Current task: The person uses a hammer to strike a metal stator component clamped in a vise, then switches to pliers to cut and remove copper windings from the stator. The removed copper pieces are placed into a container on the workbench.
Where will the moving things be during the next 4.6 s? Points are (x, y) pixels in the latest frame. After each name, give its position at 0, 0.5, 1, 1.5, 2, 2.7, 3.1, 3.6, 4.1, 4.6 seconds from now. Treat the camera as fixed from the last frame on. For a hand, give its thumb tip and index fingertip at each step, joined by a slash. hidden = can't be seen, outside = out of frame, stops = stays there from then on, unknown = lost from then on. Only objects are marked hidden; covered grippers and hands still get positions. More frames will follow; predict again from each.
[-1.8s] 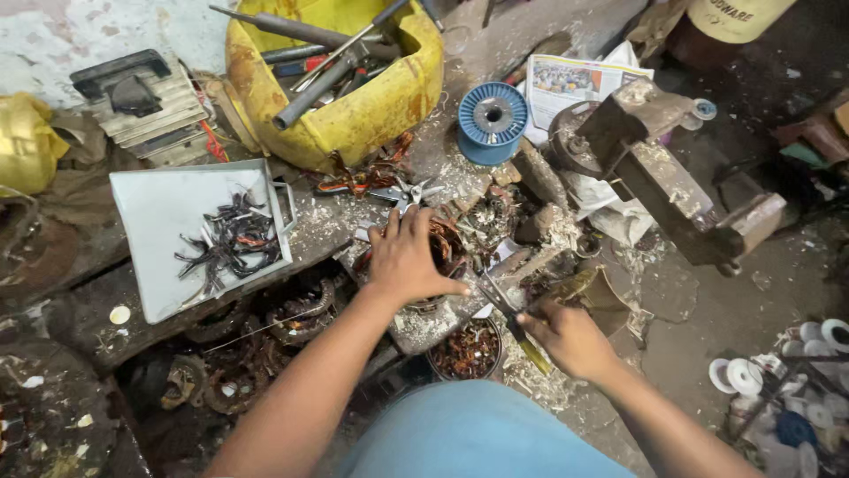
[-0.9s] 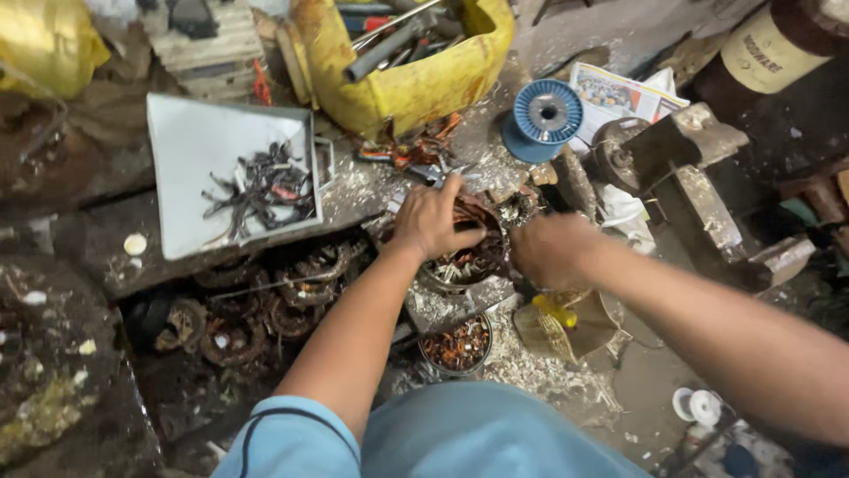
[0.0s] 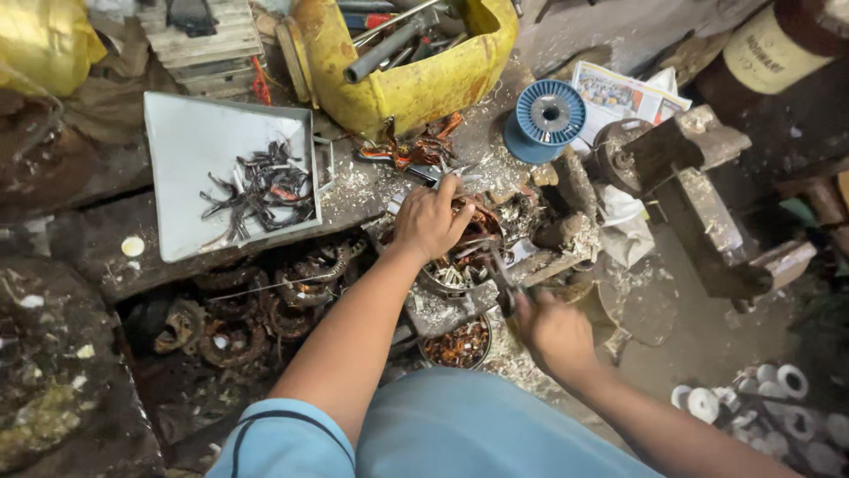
yellow-handled pliers: (504, 281) (531, 295) (528, 304) (492, 305) (501, 313) (487, 306) (501, 318) (470, 296) (502, 301) (511, 307)
round metal stator: (459, 248) (450, 243) (443, 236) (449, 240) (448, 247) (446, 233) (448, 236) (453, 238) (450, 232) (448, 239)
left hand: (466, 211)/(451, 188) (463, 226)/(444, 196) (471, 288)/(471, 252) (467, 300)/(466, 272) (472, 278)/(459, 253) (467, 279)/(455, 251) (475, 279)/(463, 249) (475, 291)/(452, 256) (467, 282)/(453, 258) (460, 273)/(449, 264)
right hand: (511, 312)/(523, 307) (554, 312)/(541, 326) (560, 355)/(535, 325) (522, 332)/(491, 298) (526, 346)/(504, 318) (503, 350)/(487, 320) (508, 347)/(501, 329) (468, 326)/(467, 298) (540, 354)/(501, 315) (529, 321)/(503, 310)

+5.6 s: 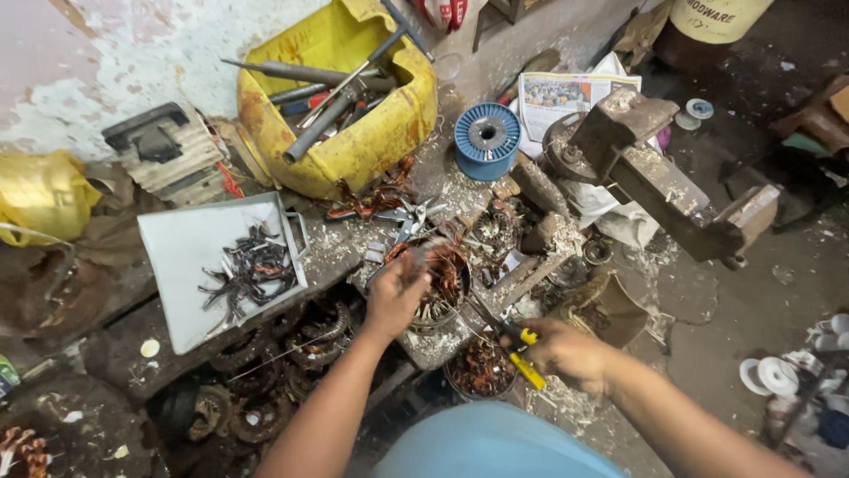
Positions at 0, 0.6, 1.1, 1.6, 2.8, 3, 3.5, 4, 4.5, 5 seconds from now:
yellow-handled pliers: (508, 337) (542, 350) (530, 339) (474, 331) (512, 296) (505, 294) (483, 287) (495, 295) (492, 266) (494, 266)
round metal stator: (428, 281) (422, 278) (432, 277) (427, 276) (429, 266) (436, 261) (432, 268) (427, 275) (433, 266) (442, 271)
left hand: (424, 275)/(420, 261) (397, 207)/(366, 173) (443, 297)/(431, 302) (427, 335)/(425, 300) (384, 195)/(343, 188) (437, 261)/(422, 254) (462, 287)/(441, 283) (411, 249)/(402, 249) (468, 308)/(410, 229) (460, 321)/(430, 243)
right hand: (538, 367)/(504, 336) (554, 378)/(541, 351) (549, 375)/(530, 350) (491, 346)/(471, 336) (536, 342)/(514, 319) (538, 324)/(513, 303) (522, 305)/(501, 299) (532, 326)/(503, 304) (522, 279)/(529, 281) (532, 282)/(511, 273)

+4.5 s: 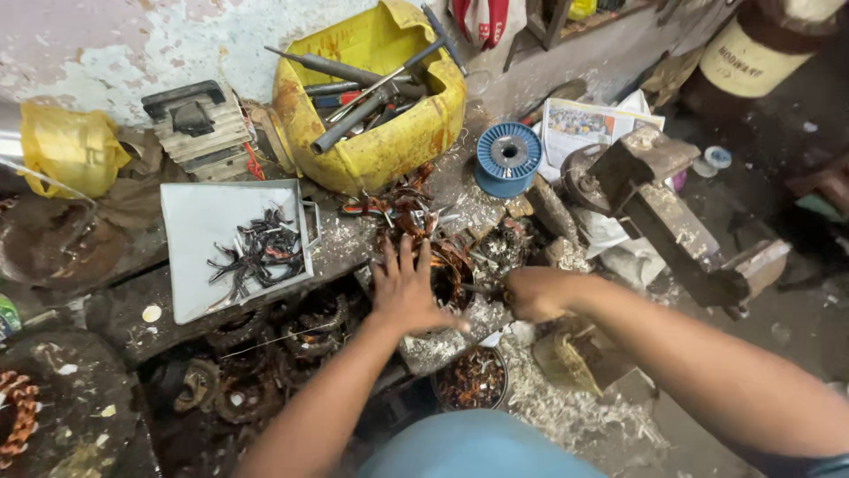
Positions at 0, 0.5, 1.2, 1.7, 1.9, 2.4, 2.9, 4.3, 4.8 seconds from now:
yellow-handled pliers: (494, 292) (495, 292) (500, 295) (526, 295) (527, 290) (531, 315) (497, 332) (502, 317) (509, 309)
round metal stator: (435, 281) (444, 288) (437, 298) (443, 291) (442, 294) (440, 300) stops
left hand: (463, 329)/(420, 241) (453, 341)/(436, 258) (443, 348)/(430, 255) (460, 342)/(438, 252) (485, 337)/(434, 253) (446, 357)/(450, 266) (456, 345)/(445, 261) (453, 332)/(435, 258) (457, 327)/(432, 256)
right hand: (521, 310)/(528, 314) (531, 315)/(511, 302) (514, 327)/(499, 299) (564, 317)/(538, 289) (565, 306)/(539, 284) (564, 341)/(535, 319) (502, 354)/(498, 353) (531, 339)/(546, 336) (535, 336)/(531, 330)

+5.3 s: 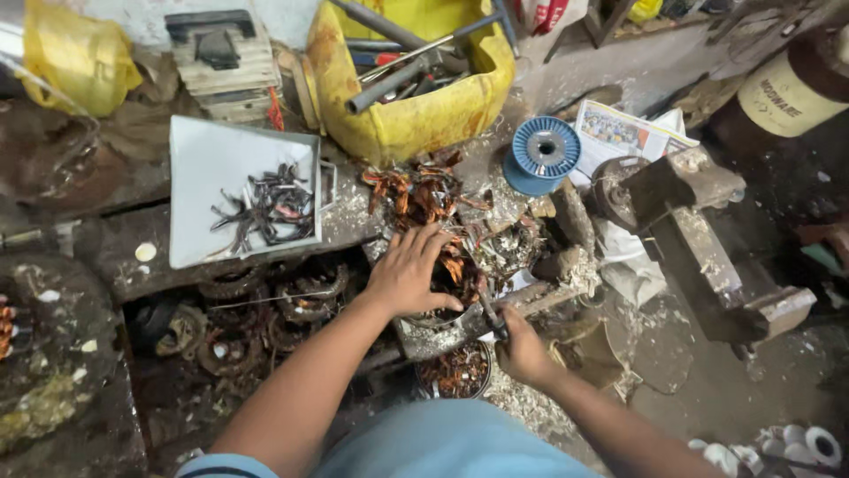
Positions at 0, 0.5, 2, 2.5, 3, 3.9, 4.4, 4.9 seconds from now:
yellow-handled pliers: (492, 316) (500, 216) (505, 303) (486, 319) (496, 326) (515, 325) (518, 312) (522, 324)
left hand: (459, 311)/(447, 235) (456, 311)/(452, 238) (450, 312)/(445, 230) (453, 320)/(451, 239) (449, 334)/(452, 234) (449, 297)/(448, 235) stops
right hand: (505, 346)/(488, 315) (519, 246)/(518, 234) (515, 336)/(522, 330) (510, 336)/(510, 323) (506, 343)/(506, 320) (559, 353)/(516, 331) (529, 356)/(534, 339) (513, 340)/(511, 327)

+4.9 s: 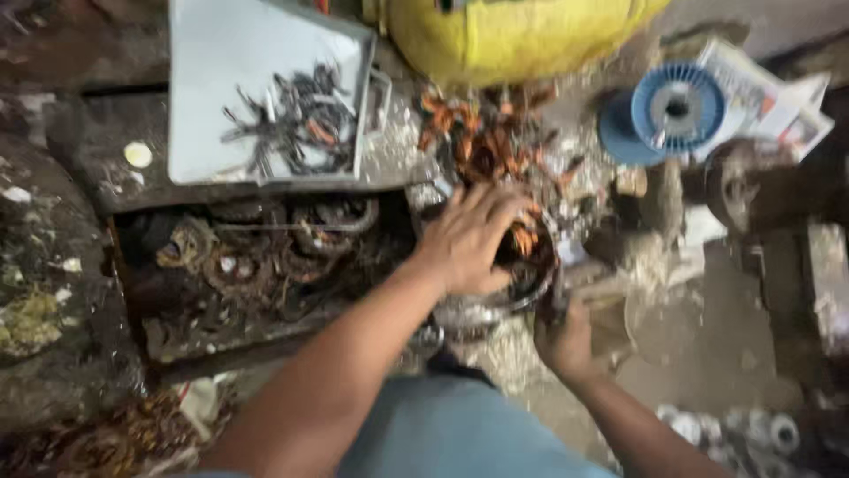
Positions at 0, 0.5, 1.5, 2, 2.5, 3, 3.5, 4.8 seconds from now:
yellow-handled pliers: (554, 300) (549, 283) (561, 324) (517, 286) (566, 320) (572, 302) (578, 285) (631, 364)
round metal stator: (507, 260) (498, 252) (499, 253) (497, 250) (491, 242) (496, 251) (494, 253) (505, 253)
left hand: (495, 275)/(519, 196) (491, 265)/(511, 200) (477, 261)/(500, 190) (487, 275)/(504, 198) (488, 268)/(475, 242) (499, 253)/(491, 225) (502, 254)/(491, 237) (509, 243)/(486, 226)
right hand: (541, 315)/(541, 300) (541, 331)/(545, 302) (580, 375)/(555, 336) (521, 313)/(531, 296) (582, 367)/(574, 343) (598, 292)/(603, 289) (611, 304)/(594, 288) (617, 416)/(636, 401)

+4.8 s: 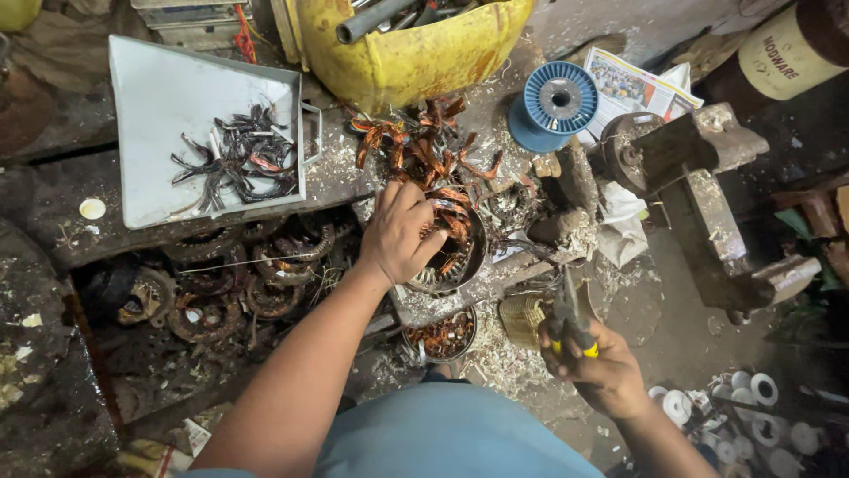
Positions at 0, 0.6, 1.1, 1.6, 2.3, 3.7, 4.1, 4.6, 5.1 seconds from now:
yellow-handled pliers: (570, 325) (494, 270) (502, 268) (510, 266) (504, 251) (481, 298) (485, 270) (472, 257) (536, 308)
round metal stator: (444, 247) (440, 248) (446, 249) (445, 245) (439, 246) (446, 252) (431, 242) stops
copper winding piece: hidden hidden hidden hidden (449, 201) (449, 201) (445, 198) (428, 195) (413, 98)
left hand: (446, 237)/(425, 226) (440, 239)/(431, 225) (444, 234)/(428, 224) (445, 230)/(431, 218) (442, 223)/(430, 219) (445, 225)/(429, 208) (443, 215)/(419, 206) (431, 219)/(417, 219) (423, 139)/(396, 107)
right hand: (568, 375)/(580, 356) (521, 301)/(505, 288) (522, 266)/(529, 269) (520, 289)/(533, 287) (499, 272)/(518, 288) (478, 316)/(489, 297) (481, 283)/(473, 304) (466, 280)/(461, 271) (533, 319)/(522, 322)

